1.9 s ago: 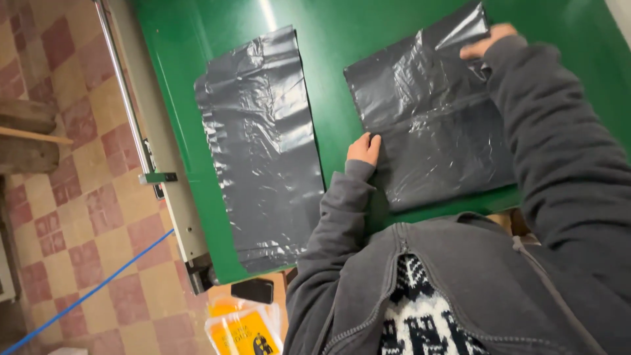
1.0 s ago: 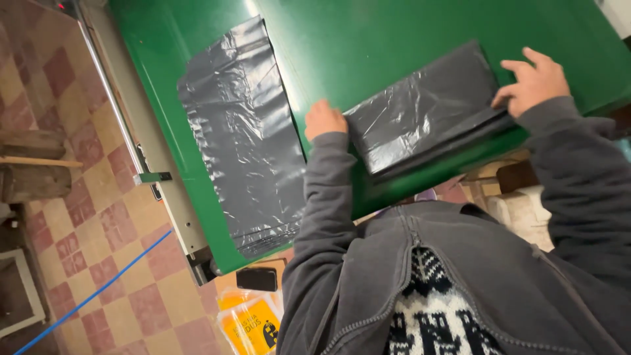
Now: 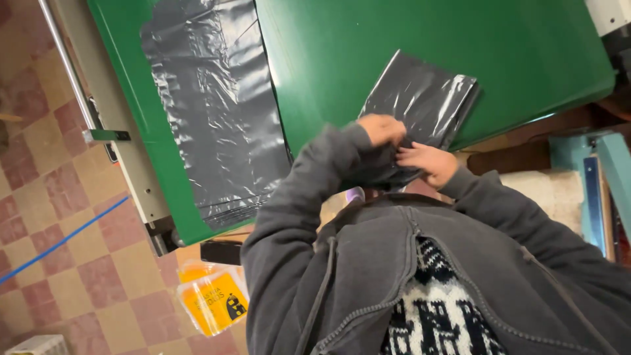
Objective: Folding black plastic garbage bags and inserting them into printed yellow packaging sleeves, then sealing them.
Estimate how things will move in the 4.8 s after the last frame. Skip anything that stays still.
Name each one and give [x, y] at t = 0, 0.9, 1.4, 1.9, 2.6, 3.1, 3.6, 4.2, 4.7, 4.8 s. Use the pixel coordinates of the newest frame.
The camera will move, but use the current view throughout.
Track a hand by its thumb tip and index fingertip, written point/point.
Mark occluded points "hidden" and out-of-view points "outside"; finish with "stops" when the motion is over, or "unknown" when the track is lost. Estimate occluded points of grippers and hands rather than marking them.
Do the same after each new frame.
stack of black garbage bags: [414, 116] [408, 94] stops
stack of black garbage bags: [215, 104] [245, 138] [243, 146] [243, 150] [244, 124] [250, 92] [251, 123] [248, 120] [245, 133] [254, 137]
left hand: [396, 135]/[396, 139] [200, 181]/[192, 189] [210, 210]/[206, 215] [243, 225]/[218, 203] [184, 150]/[178, 145] [199, 124]/[198, 125] [207, 126]/[206, 126] [225, 118]/[209, 102] [231, 184]/[220, 168] [246, 189]/[246, 185]
right hand: [421, 169]/[401, 158] [317, 151]/[318, 134] [302, 141]/[308, 137] [295, 156]/[311, 146] [298, 79]/[302, 93] [243, 28]/outside [258, 108]/[243, 102] [231, 126]/[223, 106] [257, 155]/[246, 130] [255, 193]/[235, 175]

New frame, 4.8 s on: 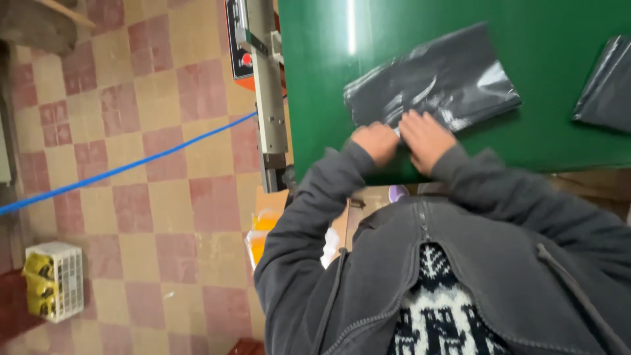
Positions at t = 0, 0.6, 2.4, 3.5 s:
stack of black garbage bags: [432, 87] [469, 88] [443, 117] [493, 116]
yellow printed packaging sleeve: [259, 248] [259, 248] [267, 233] [384, 73]
left hand: [392, 147]/[390, 142] [420, 74]/[415, 83] [281, 221]/[281, 216] [437, 91]/[428, 87]
right hand: [415, 153]/[402, 125] [497, 108]/[489, 99] [459, 100]/[452, 94] [523, 108]/[515, 98]

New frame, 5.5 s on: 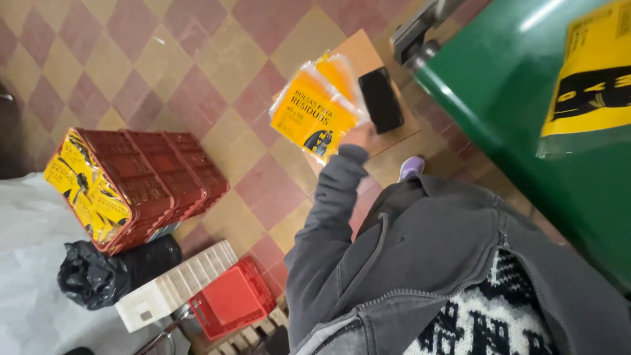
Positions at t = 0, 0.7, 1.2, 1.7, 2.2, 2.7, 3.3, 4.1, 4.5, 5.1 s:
yellow printed packaging sleeve: [311, 116] [319, 109] outside outside outside outside outside outside outside outside
left hand: [377, 133]/[374, 131] [346, 111]/[344, 111] outside outside outside outside outside outside outside outside

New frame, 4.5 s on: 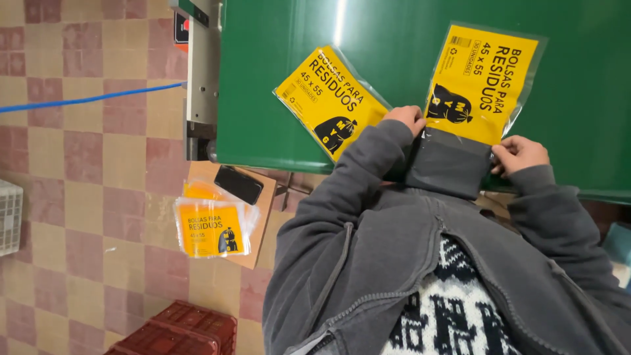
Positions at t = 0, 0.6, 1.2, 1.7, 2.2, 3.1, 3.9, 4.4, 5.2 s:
stack of black garbage bags: [451, 163] [477, 173] [354, 108] hidden hidden hidden hidden hidden hidden
yellow printed packaging sleeve: [330, 104] [330, 104] [330, 104] [330, 104] [330, 104] [382, 142] [532, 337] [507, 325] [524, 352]
yellow printed packaging sleeve: [481, 84] [462, 138] [353, 94] [296, 94] [333, 106] [367, 136] [527, 319] [538, 298] [566, 304]
left hand: [425, 121]/[419, 118] [416, 156]/[409, 169] [304, 125]/[314, 139] [317, 143]/[291, 108] [363, 114]/[326, 72] [389, 182]/[375, 124] [559, 298]/[549, 292] [596, 278]/[582, 268] outside/[624, 269]
right hand: [496, 151]/[496, 154] [544, 160]/[541, 167] [404, 51]/[406, 67] [351, 92]/[353, 97] [395, 117]/[399, 118] [403, 170]/[405, 164] outside/[565, 350] [539, 351]/[535, 351] outside

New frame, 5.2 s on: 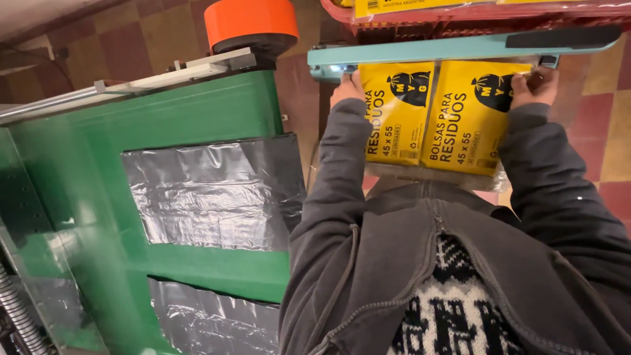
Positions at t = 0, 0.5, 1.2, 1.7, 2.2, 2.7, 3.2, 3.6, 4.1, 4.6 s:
yellow printed packaging sleeve: [396, 113] [392, 110] [387, 105] [387, 105] [386, 106] [380, 106] stops
teal heat sealer arm: [463, 46] [463, 46] [463, 46] [463, 46] [444, 46] [416, 54] [412, 59] [427, 56] [433, 54] [439, 69]
left hand: [358, 71]/[351, 75] [362, 71]/[351, 71] [409, 95]/[390, 71] [438, 116]/[429, 76] [476, 118]/[472, 75] [467, 117]/[446, 79] [419, 100]/[385, 80] [414, 110]/[370, 99] [490, 121]/[449, 91] [407, 109]/[369, 94]
right hand: [518, 75]/[534, 67] [516, 73]/[533, 60] [446, 111]/[462, 73] [466, 87]/[480, 57] [488, 42]/[489, 31] [483, 46]/[481, 33] [488, 46]/[485, 35] [493, 42]/[490, 32] [484, 40]/[483, 28] [490, 41]/[493, 28]

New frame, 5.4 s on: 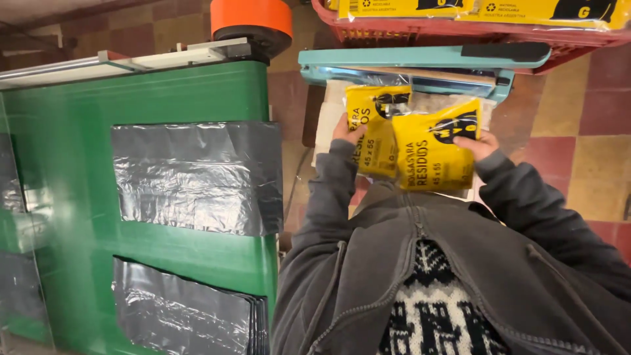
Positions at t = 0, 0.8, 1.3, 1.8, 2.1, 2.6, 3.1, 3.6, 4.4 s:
yellow printed packaging sleeve: [436, 148] [488, 47] hidden hidden hidden hidden hidden hidden hidden
yellow printed packaging sleeve: [377, 128] [445, 98] hidden hidden hidden hidden hidden hidden hidden
stack of black garbage bags: [187, 314] [187, 314] [187, 314] [209, 326] [215, 308] [215, 308] [202, 328] [200, 281] [226, 293]
left hand: [367, 124]/[359, 114] [410, 122]/[386, 86] [347, 208]/[337, 197] [248, 336]/[232, 338] outside outside outside [194, 335]/[195, 337] [217, 330]/[219, 327]
right hand: [454, 138]/[450, 130] [500, 69]/[510, 35] unknown

